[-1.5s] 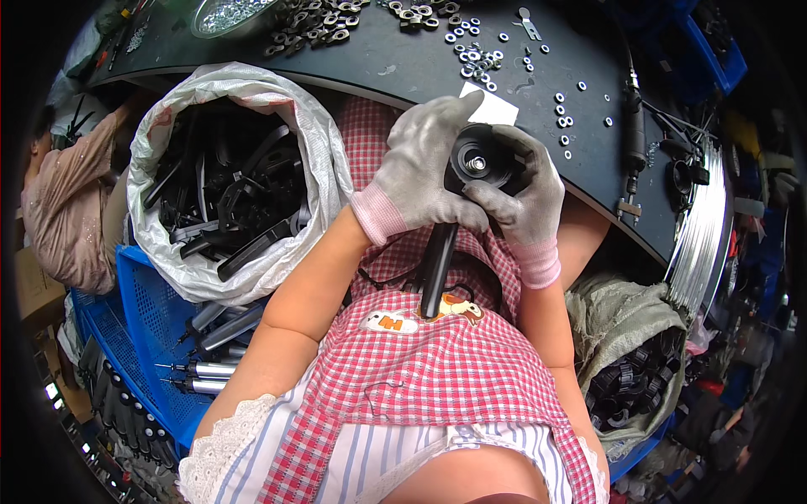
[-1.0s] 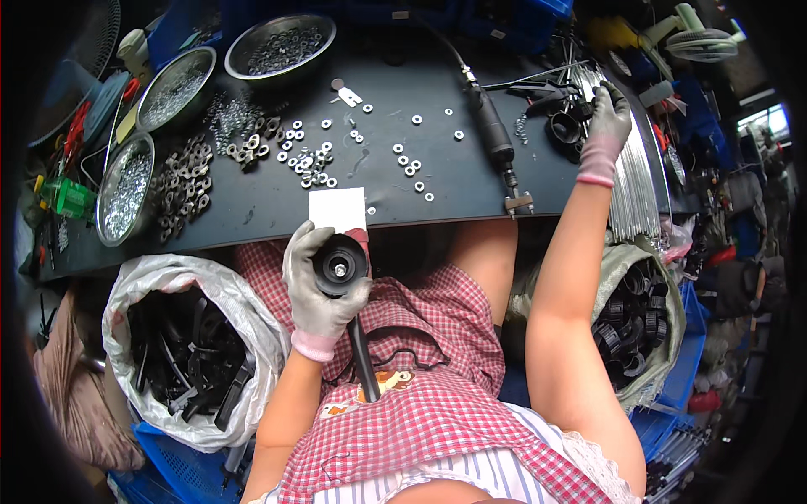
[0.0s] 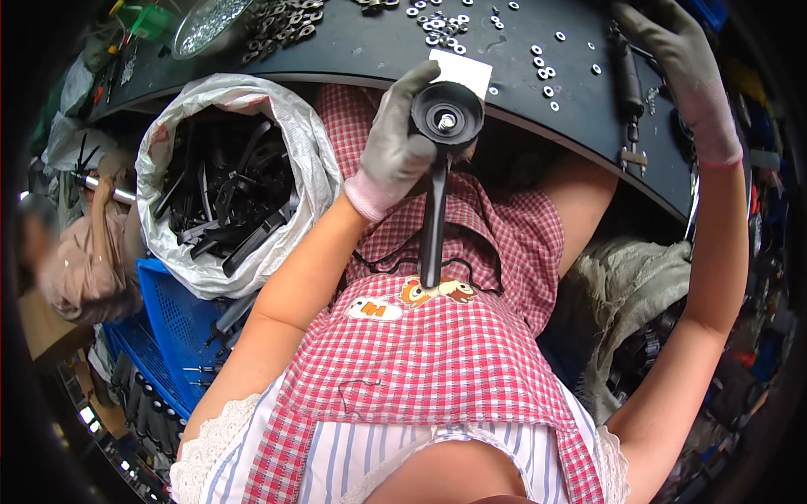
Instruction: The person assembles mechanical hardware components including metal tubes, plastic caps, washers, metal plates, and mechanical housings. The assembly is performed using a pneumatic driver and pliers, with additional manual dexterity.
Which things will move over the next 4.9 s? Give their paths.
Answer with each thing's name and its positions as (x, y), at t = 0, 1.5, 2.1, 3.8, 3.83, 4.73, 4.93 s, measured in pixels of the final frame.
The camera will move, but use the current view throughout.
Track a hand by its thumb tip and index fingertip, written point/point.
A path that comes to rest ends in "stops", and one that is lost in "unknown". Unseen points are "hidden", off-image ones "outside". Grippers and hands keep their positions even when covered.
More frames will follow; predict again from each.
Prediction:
black round housing with handle: (446, 122) (452, 97) (453, 123) (445, 139) (448, 138) (453, 147) (454, 146)
black cap with holes: hidden (494, 72) (456, 111) (446, 133) (448, 133) (457, 133) (460, 131)
pneumatic driver: (628, 83) (628, 83) (628, 83) (628, 73) (630, 74) (610, 123) (627, 172)
left hand: (442, 158)/(429, 66) (443, 176)/(408, 107) (454, 216)/(425, 116) (475, 177)/(444, 86) (476, 177)/(445, 86) (487, 179)/(455, 87) (489, 178)/(455, 87)
right hand: (613, 3)/outside (505, 89)/(519, 59) (494, 139)/(468, 112) (618, 73)/(641, 65) (619, 76)/(645, 74) (680, 105)/(645, 56) (686, 172)/(680, 120)

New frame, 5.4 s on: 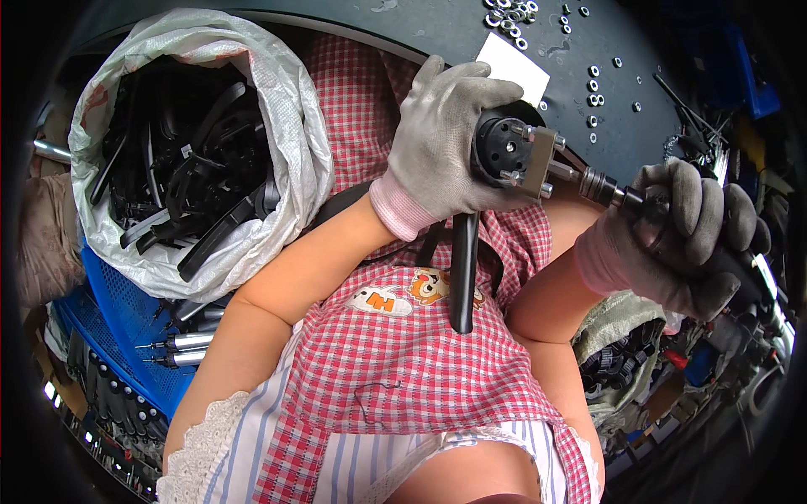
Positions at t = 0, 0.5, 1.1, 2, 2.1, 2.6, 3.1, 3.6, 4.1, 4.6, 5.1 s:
black round housing with handle: (494, 161) (495, 160) (499, 156) (497, 140) (499, 137) (498, 143) (498, 143) (492, 129) stops
black cap with holes: (507, 147) (508, 149) (510, 140) (498, 134) (500, 130) (507, 141) stops
pneumatic driver: (681, 227) (694, 146) (684, 139) (732, 191) (734, 167) (660, 132) stops
left hand: (514, 194)/(515, 97) (518, 194)/(515, 97) (517, 184)/(514, 92) (523, 179)/(499, 86) (526, 186)/(495, 83) (395, 118)/(400, 99) (394, 151)/(398, 122) (412, 143)/(405, 118) (433, 142)/(432, 136) (434, 145)/(434, 139) (438, 136)/(440, 97)
right hand: (721, 296)/(735, 240) (740, 189)/(752, 114) (723, 145)/(723, 52) (754, 157)/(738, 79) (760, 158)/(734, 114) (636, 132)/(653, 133) (442, 196)/(451, 155) (423, 187)/(428, 141) (435, 165)/(435, 165) (436, 163)/(436, 170) (496, 198)/(488, 168)

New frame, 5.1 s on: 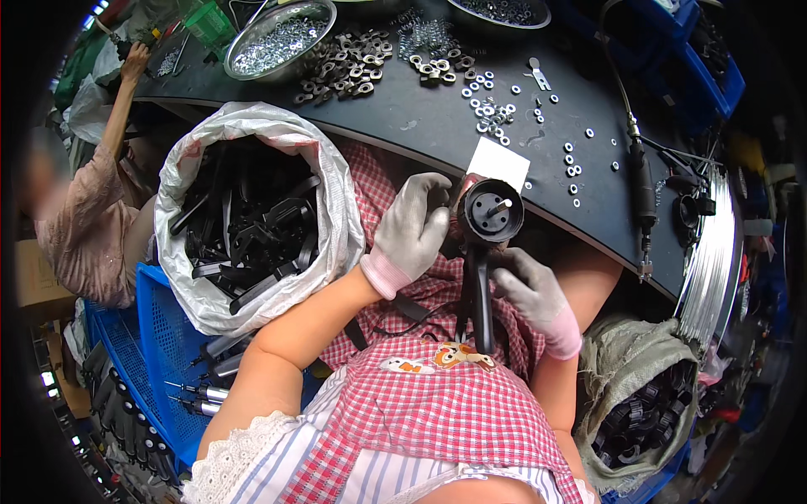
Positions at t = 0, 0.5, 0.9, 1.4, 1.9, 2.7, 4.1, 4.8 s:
black round housing with handle: (489, 218) (502, 226) (507, 224) (504, 217) (502, 218) (511, 222) (500, 224) (490, 228)
small steel nut: hidden hidden hidden (511, 205) (514, 205) (519, 204) (511, 207) (494, 217)
left hand: (450, 221)/(449, 191) (519, 245)/(505, 199) (517, 241)/(508, 195) (508, 219)/(507, 203) (507, 219)/(506, 205) (498, 219)/(498, 200) (506, 239)/(493, 200) (512, 239)/(511, 201)
right hand: (498, 266)/(493, 246) (472, 98)/(483, 80) (481, 85)/(484, 79) (522, 210)/(519, 193) (523, 217)/(514, 188) (541, 217)/(538, 203) (565, 219)/(521, 194) (661, 49)/(663, 38)

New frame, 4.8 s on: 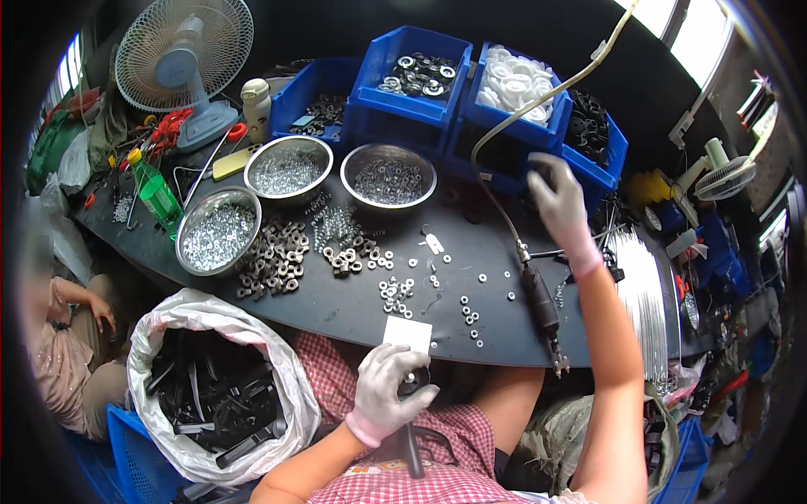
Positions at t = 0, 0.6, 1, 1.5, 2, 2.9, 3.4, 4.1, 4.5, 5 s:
black round housing with handle: (411, 382) (399, 392) (403, 392) (401, 391) (403, 391) (404, 391) (407, 405) (404, 398) (400, 394) (403, 382)
bunch of white plastic discs: hidden hidden hidden (498, 77) (532, 67) (458, 261) stops
left hand: (428, 388)/(420, 362) (426, 383)/(423, 375) (429, 382)/(426, 373) (427, 384)/(423, 375) (428, 381)/(426, 375) (426, 378)/(423, 372) (431, 389)/(430, 379) (436, 392)/(430, 379) (431, 387)/(427, 378) (423, 369)/(423, 367)
right hand: (531, 180)/(533, 165) (492, 89)/(491, 70) (488, 86)/(491, 69) (487, 81)/(495, 66) (540, 50)/(538, 49) (459, 219)/(456, 202) (399, 91)/(410, 87) (408, 103)/(411, 102) (430, 56)/(430, 53) (496, 258)/(502, 255)

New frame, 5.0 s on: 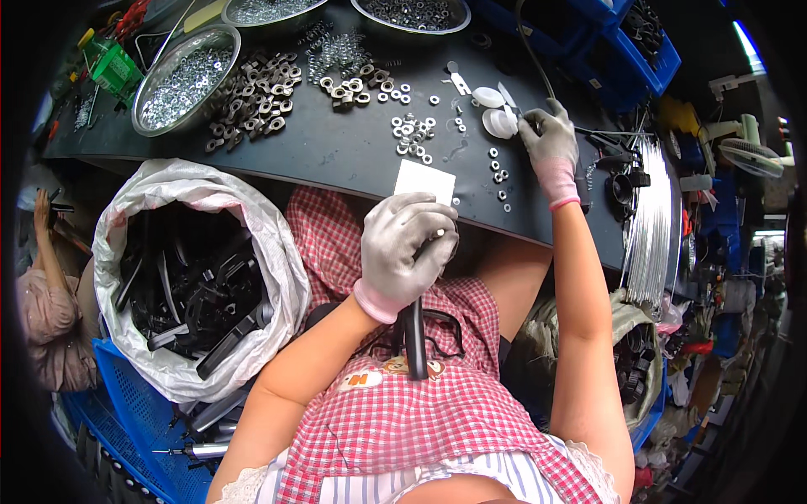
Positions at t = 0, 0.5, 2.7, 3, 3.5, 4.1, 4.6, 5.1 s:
handful of black-rimmed metal discs: (535, 123) (523, 143) stops
left hand: (445, 235)/(446, 233) (459, 246)/(441, 203) (474, 254)/(440, 200) (476, 254)/(441, 203) (477, 257)/(442, 200) (444, 245)/(417, 161) (450, 248)/(434, 179) (448, 241)/(429, 172)
right hand: (526, 120)/(532, 118) (472, 220)/(469, 209) (435, 164)/(445, 159) (457, 230)/(462, 212) (476, 240)/(459, 225) (462, 235)/(468, 196) (466, 259)/(474, 188) (462, 243)/(467, 178)

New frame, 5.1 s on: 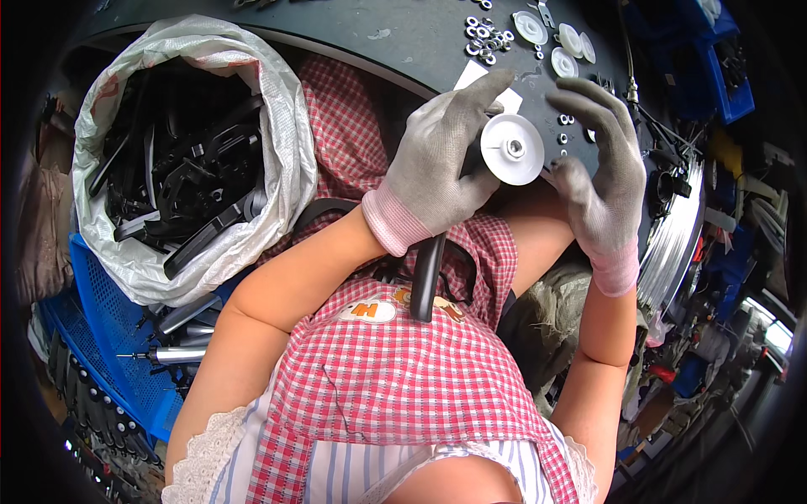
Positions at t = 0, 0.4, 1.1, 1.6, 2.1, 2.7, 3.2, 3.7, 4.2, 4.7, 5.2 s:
black round housing with handle: (477, 159) (485, 164) (545, 175) (555, 170) (535, 161) (475, 163) (467, 163) (481, 168) stops
black-rimmed metal disc: hidden hidden (558, 151) (557, 146) (555, 140) (492, 153) (481, 148) hidden hidden hidden hidden
white plastic disc: (512, 149) (524, 142) (610, 133) (612, 133) (605, 133) (612, 132) (606, 53) (624, 70) (624, 70) hidden hidden
white plastic disc: (565, 63) (565, 63) (565, 63) (565, 63) (565, 63) (565, 63) (565, 63) (507, 148) (503, 151) (504, 151) (513, 152)
small steel nut: (516, 149) (516, 149) (516, 149) (516, 149) (516, 149) (516, 149) (516, 149) (516, 149) (593, 153) (523, 154) (517, 149)
left hand: (503, 162)/(513, 72) (516, 155)/(508, 75) (549, 163)/(548, 81) (559, 165)/(559, 83) (547, 167)/(545, 84) (488, 181)/(502, 99) (475, 175)/(488, 103) (502, 217)/(502, 82) (515, 218)/(502, 92) (521, 195)/(507, 121) (527, 196)/(514, 123)
right hand: (532, 166)/(553, 97) (521, 173)/(522, 99) (557, 174)/(587, 88) (550, 168)/(577, 91) (578, 167)/(584, 91) (603, 133)/(627, 127) (587, 54)/(597, 50) (534, 185)/(531, 170) (602, 158)/(608, 152) (548, 155)/(557, 143) (538, 165)/(538, 135)

